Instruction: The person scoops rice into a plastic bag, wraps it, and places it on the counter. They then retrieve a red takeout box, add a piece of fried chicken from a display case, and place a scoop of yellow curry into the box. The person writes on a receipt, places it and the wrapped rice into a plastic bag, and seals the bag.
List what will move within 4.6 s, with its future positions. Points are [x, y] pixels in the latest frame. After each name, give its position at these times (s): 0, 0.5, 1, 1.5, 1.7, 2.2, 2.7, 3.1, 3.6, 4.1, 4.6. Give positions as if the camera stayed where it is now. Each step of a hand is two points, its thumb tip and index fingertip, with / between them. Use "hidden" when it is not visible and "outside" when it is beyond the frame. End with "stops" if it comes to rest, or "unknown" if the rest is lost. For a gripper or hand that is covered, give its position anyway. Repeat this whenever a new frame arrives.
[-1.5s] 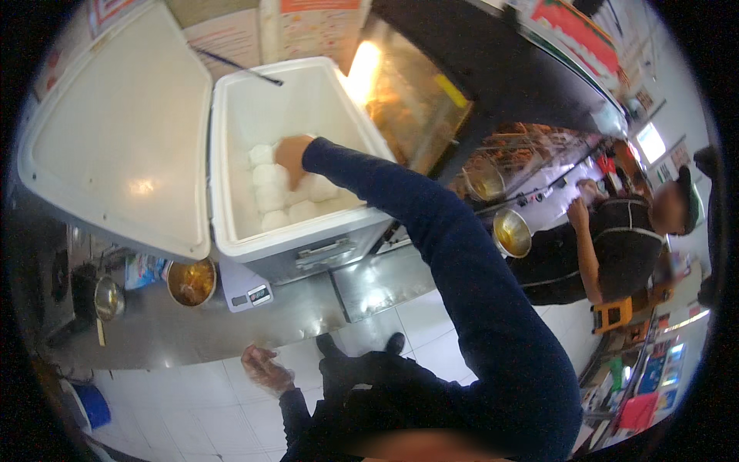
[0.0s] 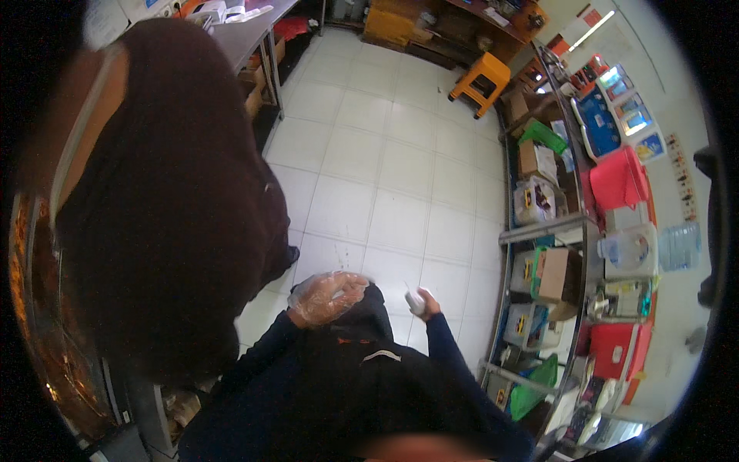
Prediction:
wrapped white rice ball: [415, 301] [391, 170] [260, 90] [162, 108] [175, 115] [192, 104] [190, 94] [189, 86] stops
red takeout box: hidden [166, 98] [166, 98] [166, 98] [174, 108] [189, 96] [189, 80] stops
clear plastic glove: [329, 297] [349, 172] [260, 102] [164, 119] [178, 124] [193, 112] [193, 75] [193, 47] [226, 20] hidden hidden
left hand: [359, 293]/[360, 279] [380, 176]/[356, 142] [273, 87]/[246, 86] [175, 103]/[157, 110] [185, 104]/[175, 115] [199, 96]/[183, 111] [183, 67]/[173, 85] [207, 38]/[191, 46] [244, 57]/[222, 44] [251, 49]/[221, 35] [229, 60]/[199, 64]
right hand: [416, 296]/[414, 291] [392, 166]/[388, 165] [273, 87]/[269, 85] [288, 70]/[288, 74] [250, 62]/[250, 64] [207, 88]/[199, 89] [207, 46]/[187, 39] [193, 36]/[187, 32] [225, 12]/[223, 9] [250, 32]/[241, 38] [251, 61]/[245, 73]

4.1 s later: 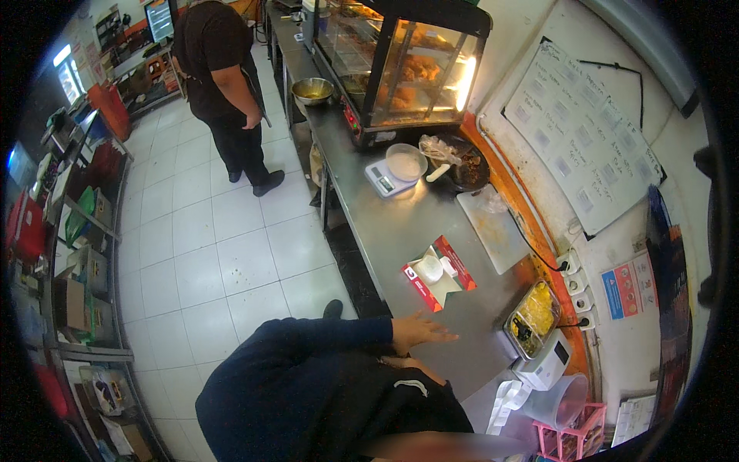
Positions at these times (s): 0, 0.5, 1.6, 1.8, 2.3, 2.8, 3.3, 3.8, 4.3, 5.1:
left hand: [403, 356]/[455, 335] [403, 316]/[435, 285] unknown
right hand: [412, 362]/[414, 347] [383, 341]/[378, 326] [395, 40]/[404, 30] [405, 41]/[413, 30] [413, 40]/[418, 31] [399, 16]/[411, 3] outside [376, 9]/outside outside outside

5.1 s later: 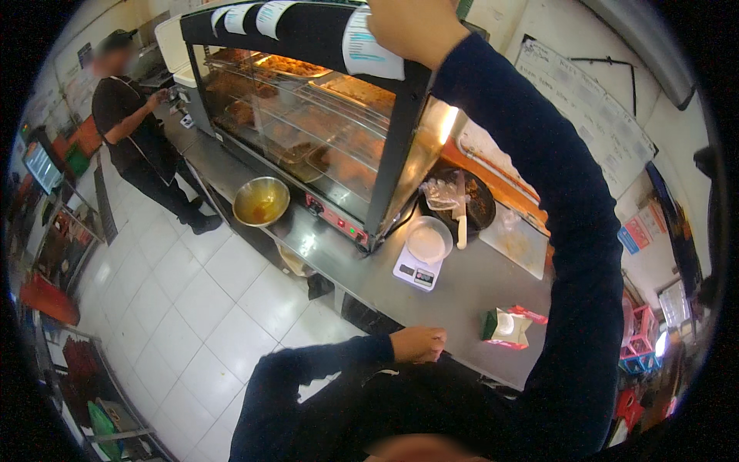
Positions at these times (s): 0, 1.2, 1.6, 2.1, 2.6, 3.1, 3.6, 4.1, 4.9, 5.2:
paper receipt with blue highlights: [369, 49] [382, 44] [402, 47] [285, 22] stops
clear plastic glove: hidden [366, 301] [337, 287] [300, 283] [326, 271] [257, 288] [239, 190] [173, 179] [179, 135] [190, 134]
left hand: [432, 356]/[428, 352] [351, 300]/[351, 291] [328, 289]/[325, 283] [308, 285]/[306, 278] [319, 294]/[317, 275] [245, 302]/[240, 321] [247, 223]/[242, 220] [155, 186]/[173, 171] [159, 135]/[180, 123] [172, 127]/[191, 121]
right hand: [384, 14]/[392, 18] [384, 6]/[389, 5] [385, 10]/[386, 5] [378, 178]/[362, 136] [342, 258]/[329, 261] [278, 265]/[276, 262] [239, 179]/[248, 177] [184, 186]/[181, 179] [186, 131]/[183, 124] [226, 104]/[217, 90]

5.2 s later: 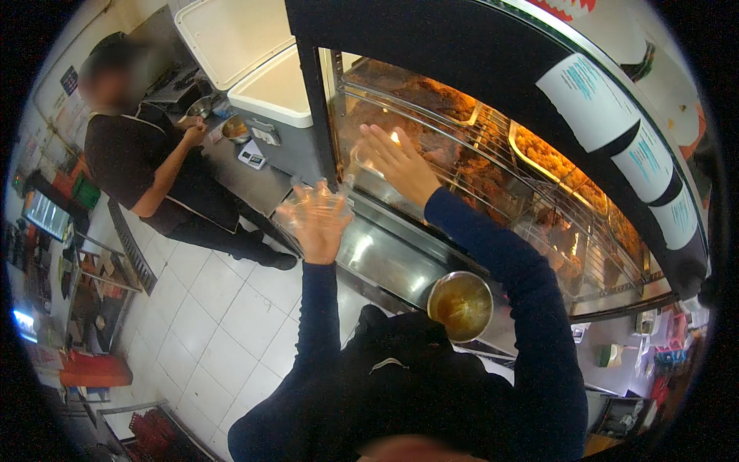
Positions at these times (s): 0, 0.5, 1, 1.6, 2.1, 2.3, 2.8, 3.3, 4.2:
sliding glass display door: [416, 150] [520, 208] [518, 213] stops
clear plastic glove: [315, 214] [344, 136] [346, 136] [374, 138] [411, 147] [407, 149] [472, 152] [396, 130] [366, 106]
left hand: [280, 208]/[303, 184] [354, 138]/[362, 113] [366, 139]/[370, 116] [395, 140]/[402, 120] [430, 155]/[446, 139] [435, 160]/[443, 136] [497, 151]/[490, 132] [422, 122]/[415, 105] [388, 109]/[380, 91]
right hand: [385, 165]/[368, 139] [471, 232]/[468, 209] [484, 269]/[483, 261] [475, 277]/[475, 269] [471, 275]/[469, 268] [473, 275]/[472, 268] [474, 275]/[473, 268] [488, 293]/[488, 286] [480, 294]/[480, 289]

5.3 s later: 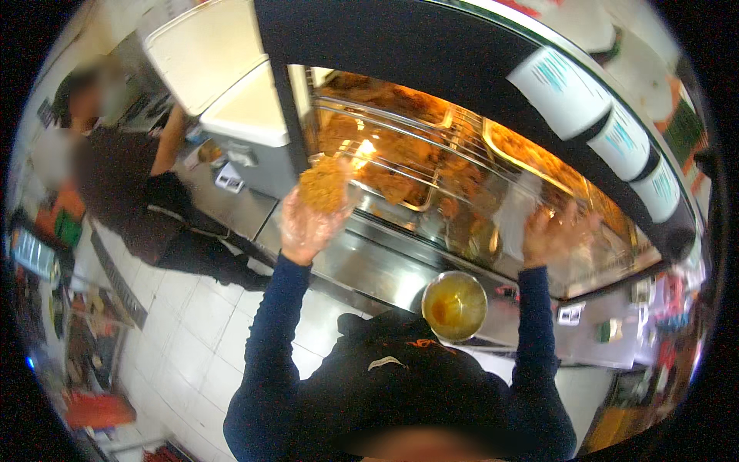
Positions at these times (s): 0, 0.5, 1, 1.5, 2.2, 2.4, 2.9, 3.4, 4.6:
red takeout box: [610, 330] [610, 330] [610, 330] [610, 330] [590, 327] [587, 327] [620, 318] stops
piece of fried chicken: [324, 184] [357, 239] [508, 313] [581, 337] [628, 326] [619, 328] stops
sliding glass display door: [531, 219] [384, 160] [384, 160] hidden hidden hidden hidden hidden hidden
black serving spoon: hidden hidden hidden hidden hidden hidden hidden [585, 247] [615, 322]
clear plastic glove: [312, 217] [338, 263] [474, 321] [554, 345] [612, 327] [603, 329] [600, 334] [576, 351] [593, 339]
left hand: [298, 186]/[326, 163] [328, 236]/[358, 215] [480, 299]/[497, 290] [566, 324]/[570, 323] [616, 330]/[620, 320] [606, 335]/[613, 328] [603, 338]/[610, 332] [579, 339]/[573, 339] [596, 330]/[592, 328]
right hand: [540, 210]/[572, 197] [531, 232]/[548, 217] [578, 246]/[594, 231] [612, 298]/[618, 290] [604, 333]/[604, 332] [604, 334]/[601, 334] [612, 266]/[611, 260] [588, 246]/[585, 251] [614, 326]/[614, 330]

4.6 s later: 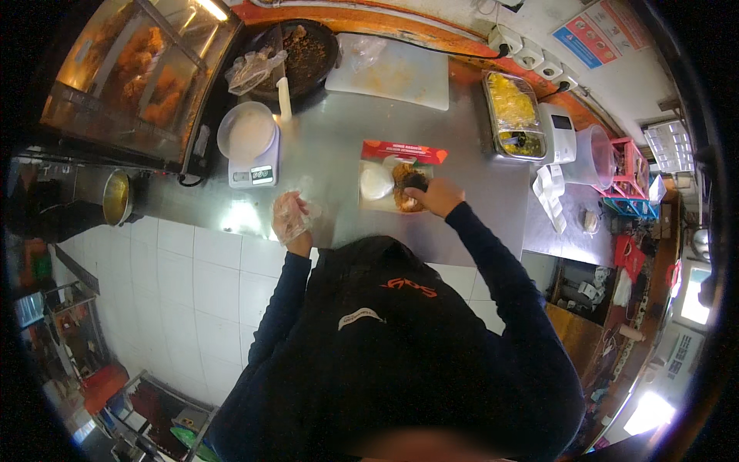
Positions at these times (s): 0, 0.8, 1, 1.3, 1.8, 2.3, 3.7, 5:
paper receipt with blue highlights: hidden hidden hidden hidden hidden hidden [316, 143] [468, 178]
black serving spoon: [418, 184] [368, 78] [315, 76] hidden hidden hidden hidden hidden
clear plastic glove: [294, 216] [264, 222] [255, 207] [236, 179] [238, 105] hidden hidden hidden
left hand: [293, 199]/[297, 194] [236, 213]/[249, 195] [226, 201]/[239, 180] [223, 168]/[225, 157] [282, 127]/[265, 103] [315, 193]/[327, 156] [298, 162]/[295, 134] [448, 195]/[436, 170]
right hand: [407, 191]/[429, 198] [371, 87]/[391, 108] [316, 80]/[337, 76] [270, 111]/[267, 72] [243, 87]/[233, 77] [317, 210]/[315, 207] [510, 145]/[509, 139] [522, 137]/[521, 138]

